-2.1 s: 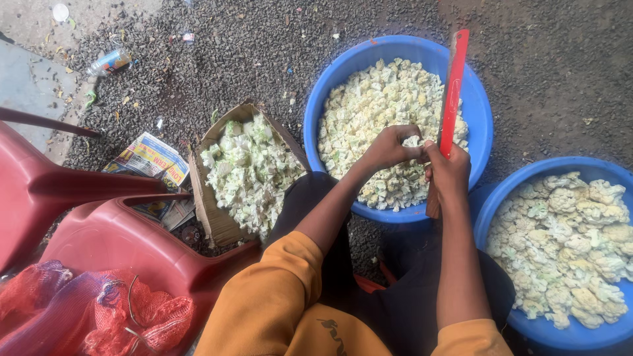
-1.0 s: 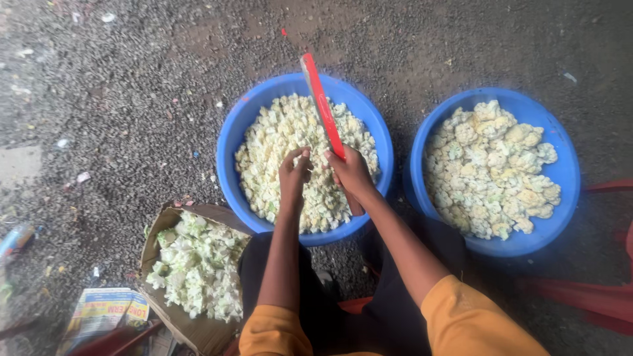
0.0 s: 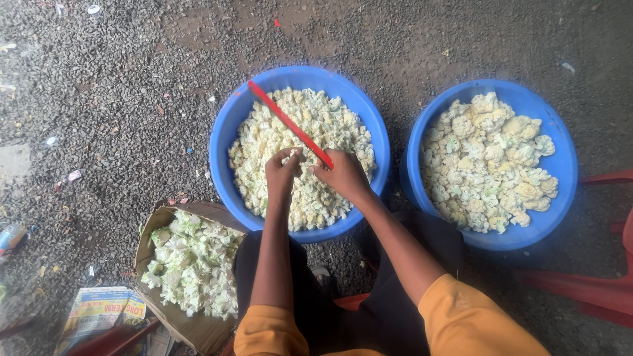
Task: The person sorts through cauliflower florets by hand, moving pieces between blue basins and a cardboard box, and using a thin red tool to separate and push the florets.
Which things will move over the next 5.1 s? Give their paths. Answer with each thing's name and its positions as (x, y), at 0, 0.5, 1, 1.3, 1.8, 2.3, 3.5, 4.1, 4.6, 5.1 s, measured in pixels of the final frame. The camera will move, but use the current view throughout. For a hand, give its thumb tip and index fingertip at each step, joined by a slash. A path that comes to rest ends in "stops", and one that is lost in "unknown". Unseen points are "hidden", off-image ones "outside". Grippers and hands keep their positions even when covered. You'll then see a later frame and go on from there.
long red knife with wooden handle: (304, 138) (305, 138) (312, 136) (316, 126) (320, 126) (316, 140) (293, 136) (312, 132) (299, 137) (306, 137)
small cauliflower floret: (299, 160) (300, 152) (315, 161) (314, 160) (309, 157) stops
left hand: (299, 153)/(301, 152) (301, 151)/(293, 140) (310, 154)/(318, 150) (313, 160)/(322, 147) (312, 158)/(313, 150) (300, 153)/(301, 145) (315, 155)/(314, 152) (305, 154)/(308, 143) (310, 154)/(306, 149) (313, 158)/(313, 150)
right hand: (312, 169)/(325, 170) (308, 170)/(314, 163) (314, 163)/(316, 155) (319, 160)/(319, 150) (318, 157)/(320, 151) (313, 162)/(316, 163) (319, 166)/(324, 161) (320, 156)/(321, 164) (318, 163)/(323, 164) (319, 162)/(317, 162)

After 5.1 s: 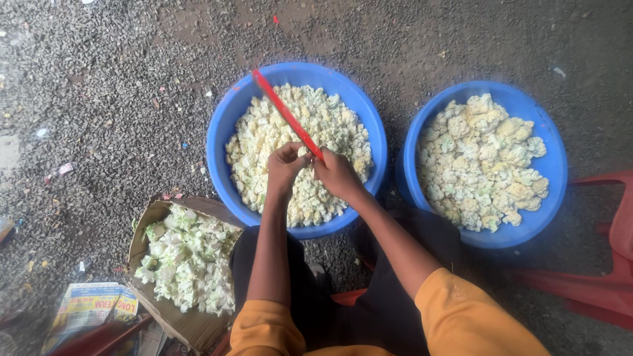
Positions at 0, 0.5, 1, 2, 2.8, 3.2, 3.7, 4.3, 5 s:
long red knife with wooden handle: (303, 134) (316, 127) (297, 141) (302, 149) (389, 177) (417, 158) (402, 164) (364, 182) (309, 158)
small cauliflower floret: (303, 151) (293, 153) (304, 158) (310, 172) (292, 211) hidden hidden hidden hidden
cauliflower floret with stem: hidden hidden hidden hidden hidden hidden hidden (322, 175) (298, 177)
left hand: (310, 156)/(310, 148) (300, 153)/(300, 141) (308, 153)/(307, 155) (306, 166)/(316, 155) (275, 193)/(281, 198) (256, 184)/(269, 176) (353, 164)/(359, 151) (316, 167)/(324, 165) (280, 155)/(298, 151)
right hand: (316, 160)/(314, 160) (322, 153)/(323, 159) (312, 165)/(313, 169) (316, 171)/(311, 170) (387, 204)/(381, 200) (405, 179)/(403, 174) (390, 181)/(387, 180) (358, 193)/(356, 211) (313, 181)/(315, 190)

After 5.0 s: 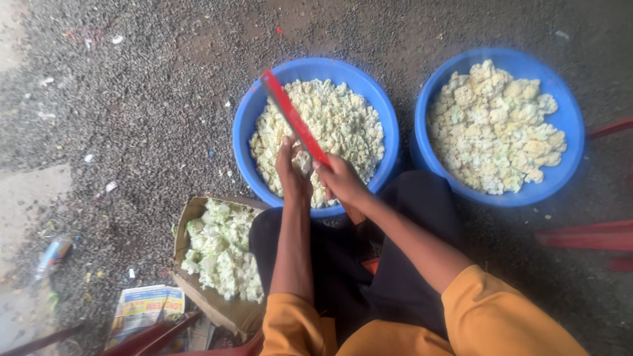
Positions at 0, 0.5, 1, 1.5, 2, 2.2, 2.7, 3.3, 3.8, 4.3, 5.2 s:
long red knife with wooden handle: (310, 142) (295, 158) (310, 146) (316, 142) (306, 140) (308, 137) (328, 133) (300, 149) (296, 157) (288, 156) (283, 156)
cauliflower floret with stem: (302, 160) (286, 168) (304, 160) (308, 162) (304, 163) (305, 162) (281, 165) (286, 166) (292, 168) (297, 160) (289, 158)
left hand: (283, 142)/(300, 138) (259, 154)/(280, 155) (305, 150)/(306, 144) (313, 157)/(313, 145) (313, 154)/(312, 156) (315, 152)/(311, 154) (273, 154)/(277, 142) (261, 146)/(282, 130) (282, 140)/(297, 140) (275, 136)/(292, 146) (266, 135)/(285, 139)
right hand: (315, 162)/(318, 172) (307, 170)/(315, 173) (318, 167)/(318, 167) (315, 170)/(319, 163) (308, 174)/(318, 171) (313, 169)/(319, 167) (318, 158)/(324, 154) (313, 170)/(309, 180) (305, 173)/(307, 190) (300, 161)/(307, 191) (295, 153)/(302, 186)

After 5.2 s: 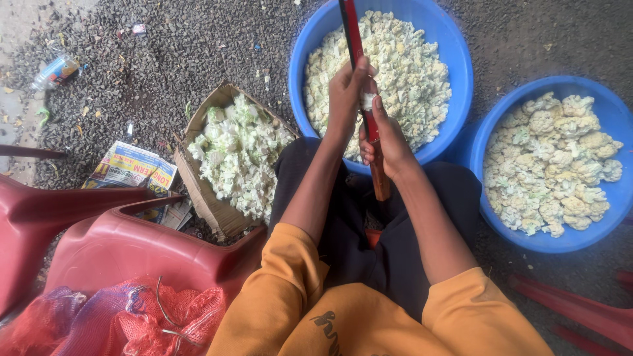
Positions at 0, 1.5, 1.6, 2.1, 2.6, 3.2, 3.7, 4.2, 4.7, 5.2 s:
long red knife with wooden handle: (364, 95) (399, 82) (394, 87) (399, 91) (409, 83) (410, 86) (420, 84) (377, 87) (374, 83) (388, 92)
cauliflower floret with stem: (368, 100) (377, 101) (374, 103) (376, 116) (359, 89) (382, 107) (367, 94) (375, 98) (381, 100) (375, 104)
left hand: (362, 61)/(373, 76) (377, 104)/(382, 91) (376, 110)/(380, 93) (377, 122)/(380, 110) (361, 92)/(369, 83) (383, 113)/(387, 96) (373, 96)/(371, 82) (378, 101)/(375, 92) (383, 106)/(385, 91) (374, 107)/(380, 95)
right hand: (383, 99)/(366, 137) (374, 118)/(384, 100) (377, 117)/(380, 105) (380, 125)/(393, 117) (381, 119)/(395, 110) (385, 117)/(399, 105) (389, 112)/(405, 101) (387, 116)/(390, 120) (386, 120)/(389, 119) (386, 114)/(379, 121)

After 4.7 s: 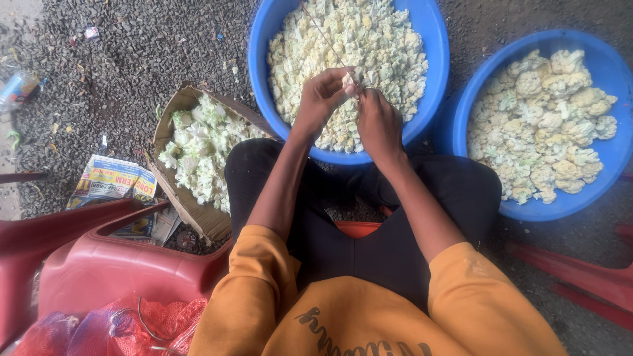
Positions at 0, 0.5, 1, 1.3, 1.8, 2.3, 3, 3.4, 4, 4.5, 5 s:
long red knife with wooden handle: (341, 63) (358, 71) (356, 68) (382, 66) (350, 69) (348, 72) (342, 72) (329, 74) (325, 81) stops
cauliflower floret with stem: (351, 81) (346, 86) (350, 89) (352, 87) (343, 83) (349, 85) (345, 86) (345, 91) (342, 96) (344, 91) (344, 90)
left hand: (354, 87)/(355, 70) (345, 90)/(351, 75) (346, 93)/(351, 78) (351, 96)/(354, 70) (344, 90)/(339, 73) (350, 93)/(358, 72) (346, 92)/(344, 57) (346, 100)/(347, 58) (351, 108)/(348, 63) (351, 98)/(351, 72) (352, 97)/(353, 81)
right hand: (360, 101)/(364, 100) (358, 95)/(353, 104) (364, 95)/(362, 103) (381, 90)/(376, 91) (361, 100)/(363, 105) (358, 103)/(359, 101) (356, 103)/(358, 107) (352, 107)/(356, 95) (352, 107)/(354, 98) stops

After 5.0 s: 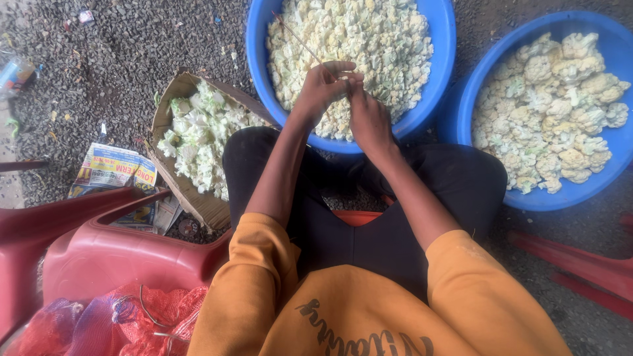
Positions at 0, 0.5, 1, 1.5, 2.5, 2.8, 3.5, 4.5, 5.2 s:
long red knife with wooden handle: (322, 64) (321, 62) (322, 61) (322, 64) (321, 65) (322, 64) (371, 55) (363, 50) (327, 63)
cauliflower floret with stem: (344, 76) (344, 75) hidden hidden hidden hidden hidden (308, 75) hidden
left hand: (352, 83)/(353, 66) (354, 81)/(354, 67) (353, 81)/(354, 67) (353, 79)/(349, 60) (351, 79)/(348, 57) (352, 78)/(349, 57) (360, 75)/(376, 57) (296, 48)/(307, 63) (321, 50)/(328, 42)
right hand: (350, 93)/(352, 87) (352, 97)/(354, 92) (353, 96)/(354, 92) (354, 95)/(356, 90) (353, 95)/(354, 90) (354, 95)/(355, 87) (385, 91)/(387, 89) (365, 71)/(359, 74) (320, 82)/(322, 96)

